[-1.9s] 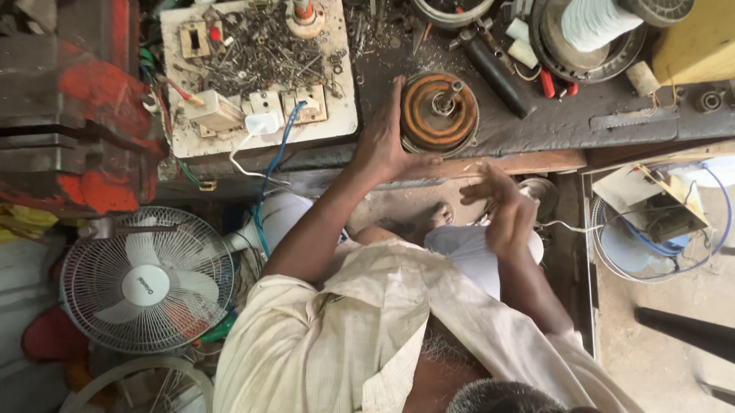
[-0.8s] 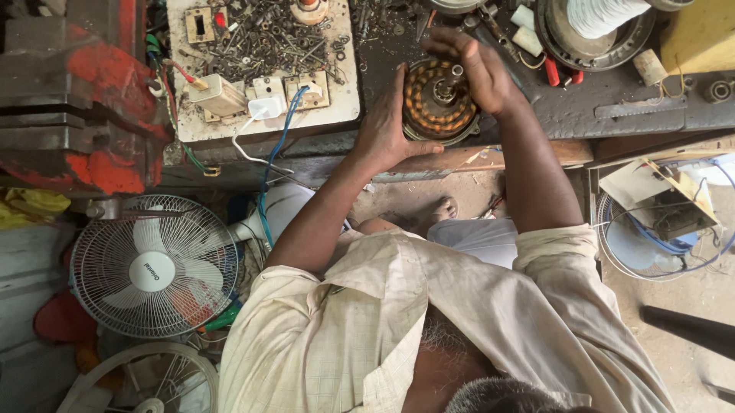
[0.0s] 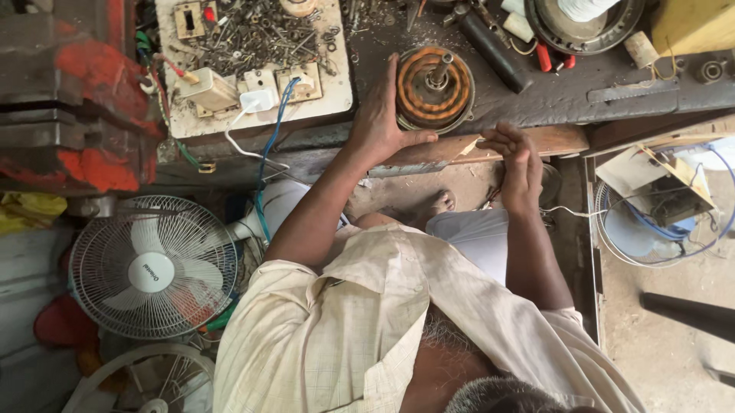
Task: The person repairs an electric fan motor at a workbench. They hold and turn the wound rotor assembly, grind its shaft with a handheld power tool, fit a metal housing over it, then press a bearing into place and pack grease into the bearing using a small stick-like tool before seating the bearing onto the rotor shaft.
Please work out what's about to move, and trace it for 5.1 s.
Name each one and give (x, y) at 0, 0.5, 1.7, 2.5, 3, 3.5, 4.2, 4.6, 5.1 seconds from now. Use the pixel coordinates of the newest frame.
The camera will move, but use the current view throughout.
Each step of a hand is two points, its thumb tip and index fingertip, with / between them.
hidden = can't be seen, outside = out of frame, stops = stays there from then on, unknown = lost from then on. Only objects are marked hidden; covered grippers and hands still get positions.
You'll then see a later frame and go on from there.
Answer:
copper-wound rotor with shaft: (434, 86) (431, 86) (440, 85) (441, 85) (440, 86) (443, 92) (446, 74) (445, 67) (442, 66)
round spoked metal motor housing: (435, 98) (432, 98) (442, 97) (442, 96) (441, 97) (443, 102) (446, 86) (445, 80) (442, 78)
black-handled hammer: (490, 47) (490, 47) (490, 47) (481, 31) (488, 40) (552, 85) (505, 143) stops
left hand: (436, 142)/(390, 56) (435, 143)/(387, 56) (443, 142)/(397, 55) (444, 141)/(399, 56) (443, 143)/(398, 62) (447, 104)/(433, 60) (448, 42)/(451, 30) (445, 31)/(448, 18) (449, 33)/(449, 18)
right hand: (524, 154)/(503, 125) (508, 125)/(502, 93) (464, 144)/(481, 111) (495, 59)/(508, 28) (525, 32)/(497, 32) (553, 132)/(578, 88) (491, 179)/(522, 153) (486, 175)/(518, 147) (487, 177)/(523, 151)

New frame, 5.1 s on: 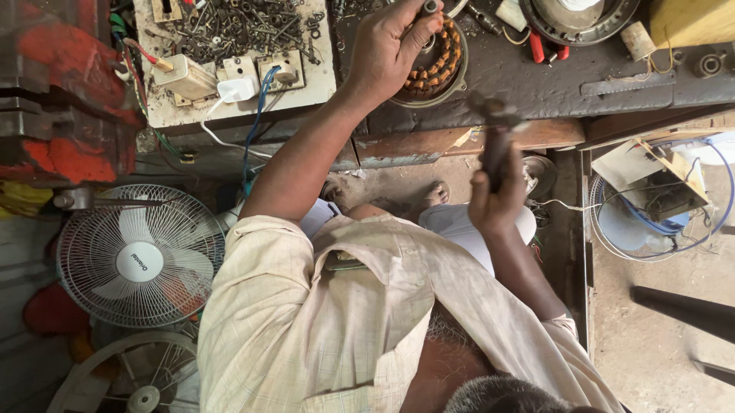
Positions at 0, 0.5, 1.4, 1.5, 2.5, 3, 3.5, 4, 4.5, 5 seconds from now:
copper-wound rotor with shaft: (431, 56) (428, 55) (424, 77) (425, 85) (429, 75) (425, 54) (427, 71) (425, 77) (422, 79) (414, 93)
round spoked metal motor housing: (431, 69) (428, 67) (423, 88) (423, 95) (429, 85) (425, 65) (428, 83) (425, 87) (422, 89) (412, 101)
black-handled hammer: (496, 138) (483, 146) (512, 152) (529, 138) (561, 141) (493, 127) (536, 131) (570, 116) (501, 125) (485, 139)
left hand: (437, 21)/(437, 5) (440, 16)/(434, 7) (426, 36)/(432, 30) (429, 48)/(435, 44) (422, 3)/(413, 39) outside/(415, 11) outside/(412, 30) (431, 11)/(419, 47) (442, 14)/(430, 47) (450, 41)/(427, 62)
right hand: (478, 172)/(515, 145) (464, 176)/(498, 149) (493, 183)/(523, 153) (510, 178)/(535, 148) (525, 179)/(576, 147) (481, 164)/(515, 132) (509, 177)/(545, 144) (536, 161)/(581, 124) (498, 161)/(530, 124) (486, 173)/(510, 143)

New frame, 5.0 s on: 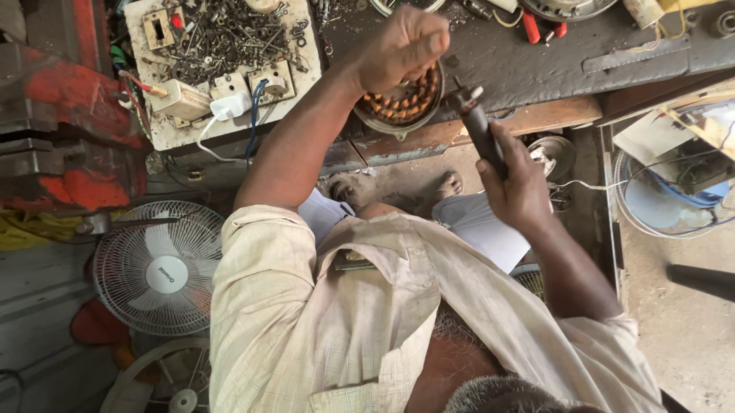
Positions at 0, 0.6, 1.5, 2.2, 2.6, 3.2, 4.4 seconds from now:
copper-wound rotor with shaft: (402, 89) (405, 88) (420, 53) (418, 58) (405, 88) (403, 97) (406, 81)
round spoked metal motor housing: (401, 99) (407, 99) (423, 63) (419, 68) (405, 97) (404, 106) (414, 88)
black-handled hammer: (479, 128) (501, 130) (523, 95) (499, 121) (522, 122) (517, 131) (518, 128)
left hand: (430, 35)/(413, 57) (415, 58)/(407, 43) outside/(423, 16) outside/(416, 27) (434, 34)/(400, 67) (433, 57)/(409, 82) (400, 55)/(393, 42)
right hand: (486, 162)/(507, 129) (498, 166)/(517, 134) (509, 140)/(542, 100) (487, 155)/(515, 113) (514, 164)/(542, 128) (512, 168)/(533, 135) (513, 163)/(532, 128)

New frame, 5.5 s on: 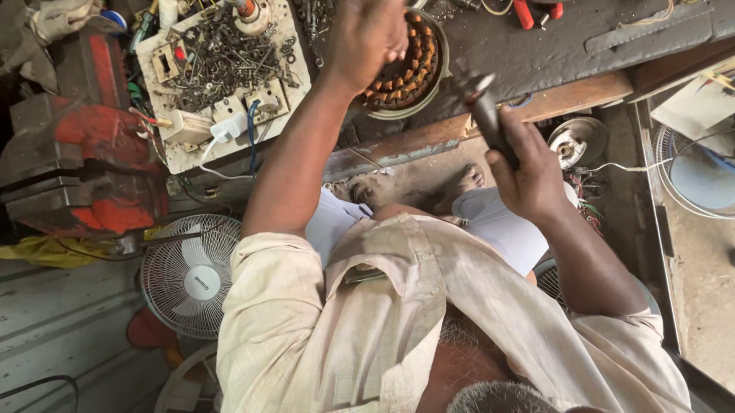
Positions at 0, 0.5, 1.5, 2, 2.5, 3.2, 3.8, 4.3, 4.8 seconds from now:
copper-wound rotor with shaft: (404, 67) (404, 49) (407, 53) (412, 71) (392, 61) (384, 86) (384, 36) (390, 81) (390, 81)
round spoked metal motor housing: (407, 77) (407, 63) (435, 61) (444, 75) (431, 69) (407, 77) (422, 14) outside (481, 56)
black-handled hammer: (486, 115) (504, 103) (497, 71) (483, 53) (477, 44) (482, 58) outside outside (618, 54)
left hand: outside/(385, 44) outside/(394, 20) outside/(344, 46) (352, 20)/(368, 59) (388, 10)/(391, 18) (387, 60)/(373, 44) outside outside (469, 82)/(448, 65)
right hand: (498, 156)/(521, 111) (492, 144)/(515, 103) (476, 92)/(479, 76) (456, 79)/(470, 60) (447, 73)/(466, 54) (450, 89)/(471, 66) (490, 11)/outside outside (571, 74)/(640, 34)

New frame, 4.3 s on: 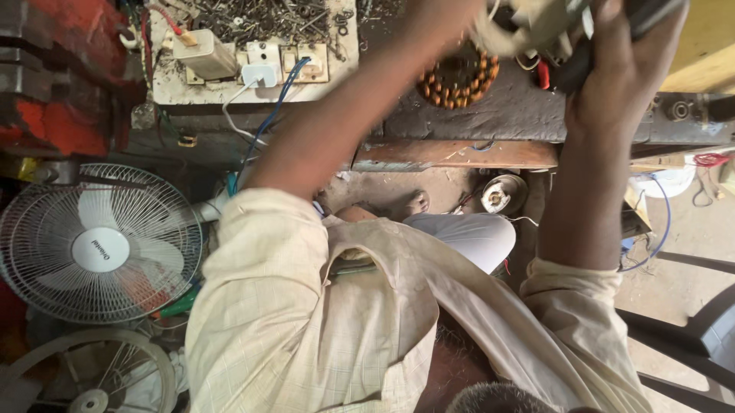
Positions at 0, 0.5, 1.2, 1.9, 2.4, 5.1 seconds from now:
copper-wound rotor with shaft: (457, 72) (457, 72) (457, 72) (457, 72) (457, 72) (449, 104)
round spoked metal motor housing: (526, 21) (517, 99) (447, 37) (464, 6) (445, 8) hidden
black-handled hammer: (614, 34) (606, 134) (520, 87) (523, 101) stops
left hand: outside (500, 116)/(485, 95) (404, 50)/(396, 31) (448, 25)/(449, 19) (432, 13)/outside unknown
right hand: (604, 18)/outside (561, 138)/(611, 125) (498, 112)/(523, 85) (456, 128)/(500, 97) (494, 124)/(543, 94) (469, 110)/(466, 89)

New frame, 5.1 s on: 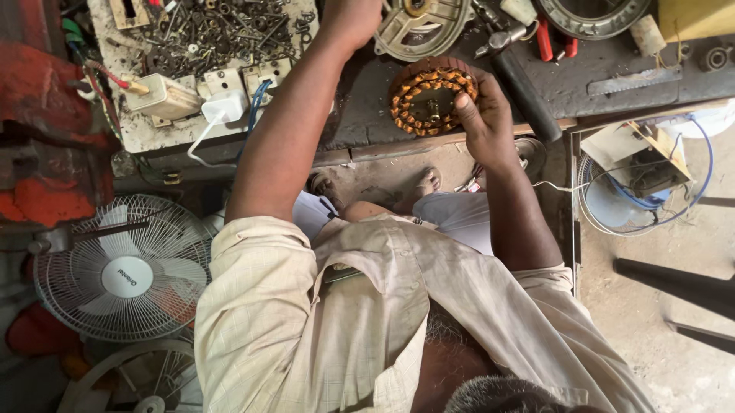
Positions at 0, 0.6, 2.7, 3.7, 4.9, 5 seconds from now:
copper-wound rotor with shaft: (434, 99) (430, 94) (438, 95) (500, 77) (517, 66) (517, 66)
round spoked metal motor housing: hidden hidden (338, 101) (381, 148) (425, 95) (426, 96)
black-handled hammer: (519, 83) (519, 83) hidden (660, 33) (660, 33) hidden

